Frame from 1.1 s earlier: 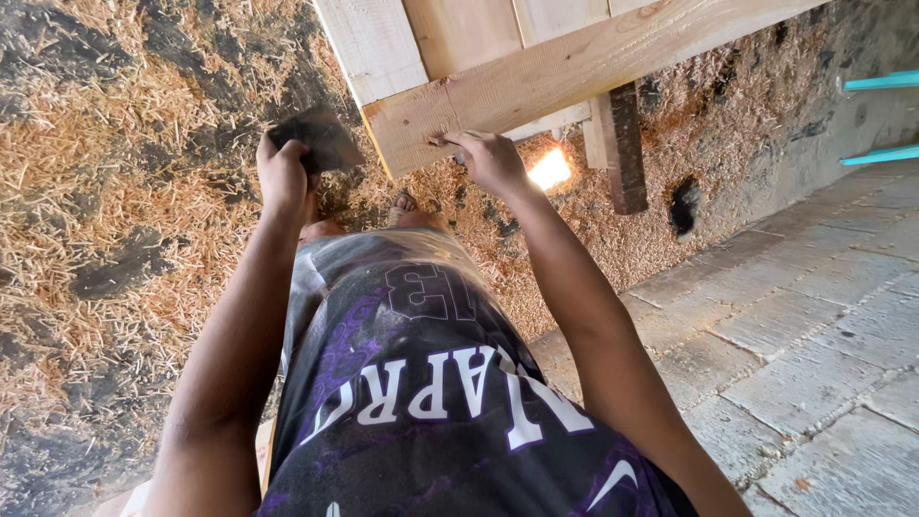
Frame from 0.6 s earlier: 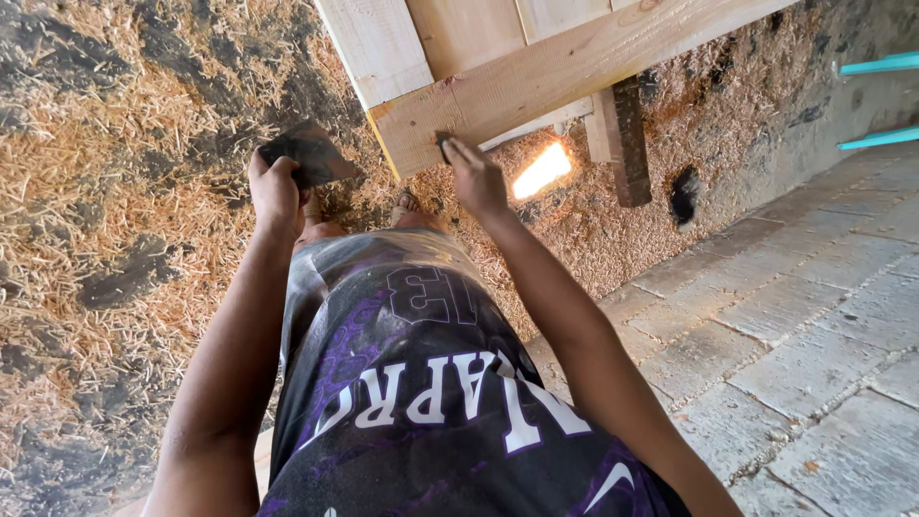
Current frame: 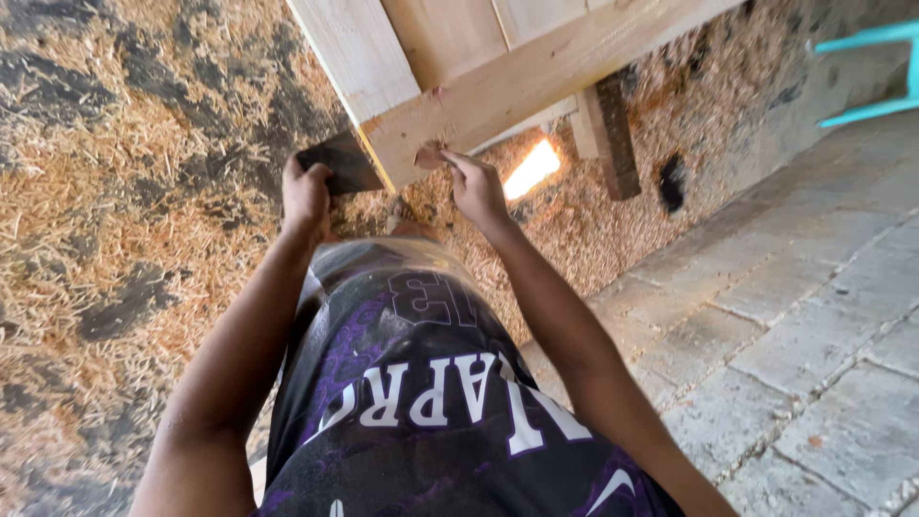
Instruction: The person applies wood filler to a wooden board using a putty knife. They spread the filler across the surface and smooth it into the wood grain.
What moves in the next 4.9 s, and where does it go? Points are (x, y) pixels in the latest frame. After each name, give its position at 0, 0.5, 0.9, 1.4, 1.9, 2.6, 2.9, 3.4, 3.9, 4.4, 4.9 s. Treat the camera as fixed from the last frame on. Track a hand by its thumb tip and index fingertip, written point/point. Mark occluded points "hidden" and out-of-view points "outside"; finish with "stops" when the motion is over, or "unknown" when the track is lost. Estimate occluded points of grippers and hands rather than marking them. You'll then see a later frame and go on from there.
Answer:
wide dark metal scraper blade: (339, 164) (413, 158) (369, 158) (305, 164) (332, 151) (427, 146) (445, 128) (334, 177) (326, 196) (328, 191) (366, 151)
small metal putty knife: (447, 155) (466, 217) (440, 168) (438, 159) (448, 143) (510, 182) (497, 174) (459, 137) (452, 133) (465, 145) (429, 156)
left hand: (326, 172)/(319, 158) (398, 167)/(398, 154) (355, 169)/(352, 153) (293, 178)/(284, 171) (320, 167)/(315, 148) (413, 149)/(413, 125) (430, 126)/(430, 102) (321, 187)/(310, 165) (315, 209)/(303, 193) (317, 199)/(307, 182) (350, 160)/(344, 147)
right hand: (456, 173)/(448, 158) (471, 224)/(461, 206) (453, 168)/(440, 168) (461, 171)/(435, 178) (462, 140)/(446, 137) (512, 191)/(508, 169) (518, 173)/(492, 165) (470, 139)/(453, 129) (470, 133)/(454, 127) (479, 145)/(464, 138) (432, 182)/(430, 177)

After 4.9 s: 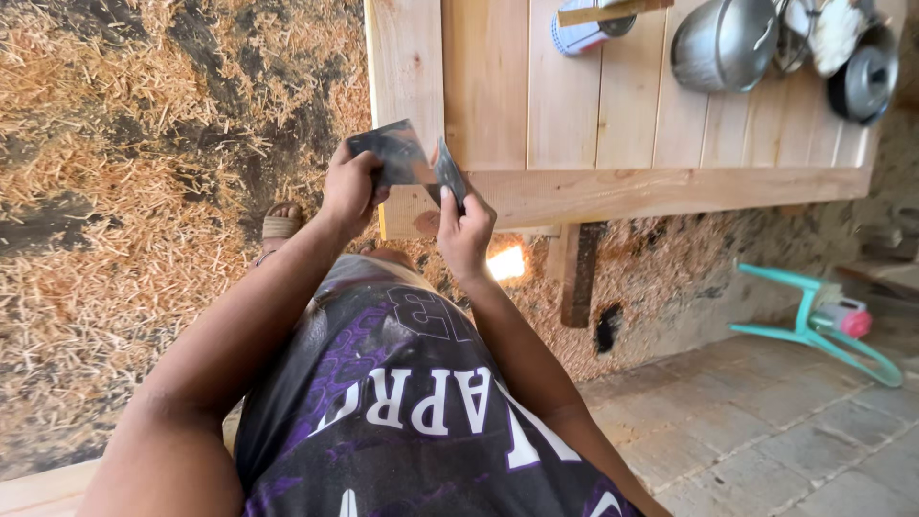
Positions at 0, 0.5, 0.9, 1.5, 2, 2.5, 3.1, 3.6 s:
wide dark metal scraper blade: (391, 155) (401, 154) (389, 150) (426, 212) (426, 221) (432, 222) stops
small metal putty knife: (448, 172) (438, 180) (461, 206) (438, 286) (441, 297) (444, 303) (424, 285) (407, 287)
left hand: (374, 159)/(372, 146) (388, 153)/(390, 134) (375, 155)/(374, 133) (420, 204)/(424, 193) (426, 211)/(433, 207) (433, 212)/(437, 211) stops
right hand: (444, 196)/(443, 192) (459, 192)/(445, 179) (468, 218)/(465, 206) (445, 284)/(447, 294) (447, 301)/(447, 302) (435, 308)/(447, 302) (417, 299)/(425, 291) (400, 298)/(406, 289)

